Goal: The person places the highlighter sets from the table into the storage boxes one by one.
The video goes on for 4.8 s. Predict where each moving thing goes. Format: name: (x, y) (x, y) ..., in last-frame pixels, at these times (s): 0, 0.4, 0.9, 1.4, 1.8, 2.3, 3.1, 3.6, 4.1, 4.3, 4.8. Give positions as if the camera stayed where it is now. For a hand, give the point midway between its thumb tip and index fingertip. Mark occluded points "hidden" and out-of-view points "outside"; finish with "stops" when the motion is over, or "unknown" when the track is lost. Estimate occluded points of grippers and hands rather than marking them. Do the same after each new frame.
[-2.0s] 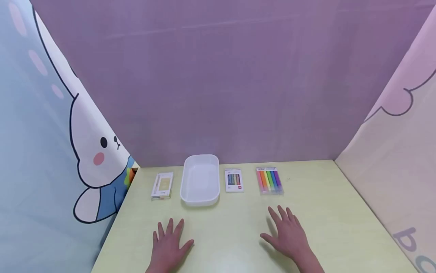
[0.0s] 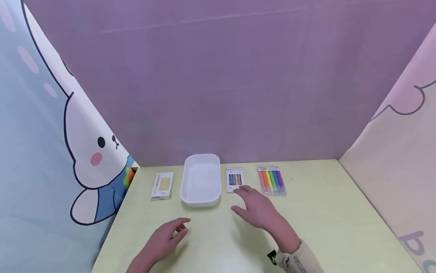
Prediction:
left hand: (188, 226) (183, 217) (176, 207) (177, 200) (179, 192) (172, 181) (167, 194) (168, 199) (171, 206) (174, 209) (164, 201)
right hand: (232, 200) (221, 187) (218, 173) (217, 167) (217, 168) (216, 168) (217, 168) (217, 170) stops

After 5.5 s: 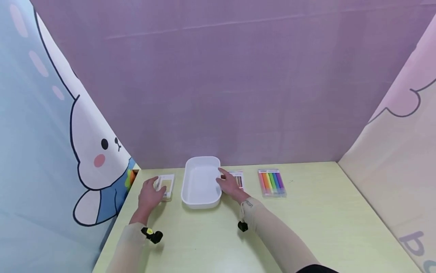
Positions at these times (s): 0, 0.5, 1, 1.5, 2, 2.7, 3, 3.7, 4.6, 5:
white and yellow highlighter box: (165, 187) (165, 187) (166, 185) (166, 186) (165, 188) (169, 178) (177, 175) (192, 173) (203, 182) (202, 185)
left hand: (159, 182) (164, 184) (165, 185) (164, 186) (164, 188) (168, 177) (177, 174) (191, 172) (199, 170) (192, 171)

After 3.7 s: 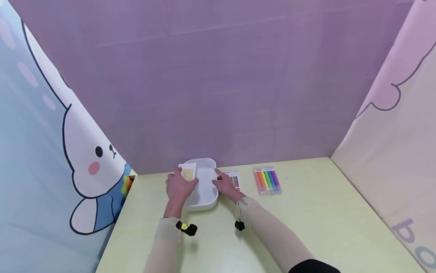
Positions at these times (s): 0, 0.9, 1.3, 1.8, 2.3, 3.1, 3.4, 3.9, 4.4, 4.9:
white and yellow highlighter box: (187, 175) (199, 184) (198, 187) stops
left hand: (187, 174) (195, 172) (188, 173) (181, 177) (176, 178) (181, 181) stops

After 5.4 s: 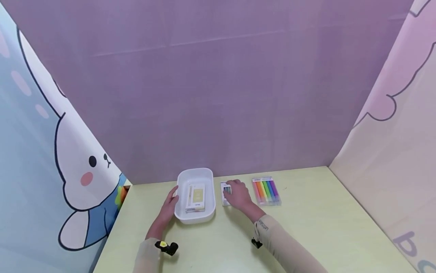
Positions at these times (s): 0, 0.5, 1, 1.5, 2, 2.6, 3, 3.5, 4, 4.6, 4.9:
white highlighter box with multicolor print: (228, 192) (228, 192) (228, 192) (228, 192) (230, 191) (229, 192) (230, 192) (228, 190) (228, 184) (223, 182) (216, 181)
right hand: (224, 187) (228, 195) (228, 195) (226, 193) (224, 192) (224, 193) (226, 192) (225, 190) (225, 185) (218, 183) (211, 182)

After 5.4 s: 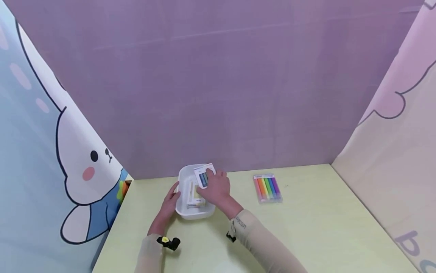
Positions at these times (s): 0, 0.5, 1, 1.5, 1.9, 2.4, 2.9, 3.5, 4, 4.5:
white highlighter box with multicolor print: (206, 177) (197, 180) (196, 181) (195, 192) stops
right hand: (201, 180) (193, 180) (190, 181) (193, 181) (203, 181) (212, 182) (221, 184) (234, 187) (242, 189) (251, 188)

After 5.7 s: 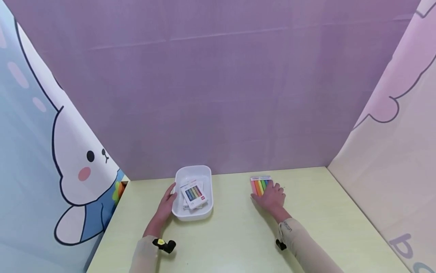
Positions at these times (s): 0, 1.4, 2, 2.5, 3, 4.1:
clear pack of rainbow highlighters: (264, 188) (264, 189) (263, 187) (258, 184) (252, 183) (229, 172)
right hand: (261, 188) (262, 188) (261, 186) (256, 184) (250, 182) (227, 174)

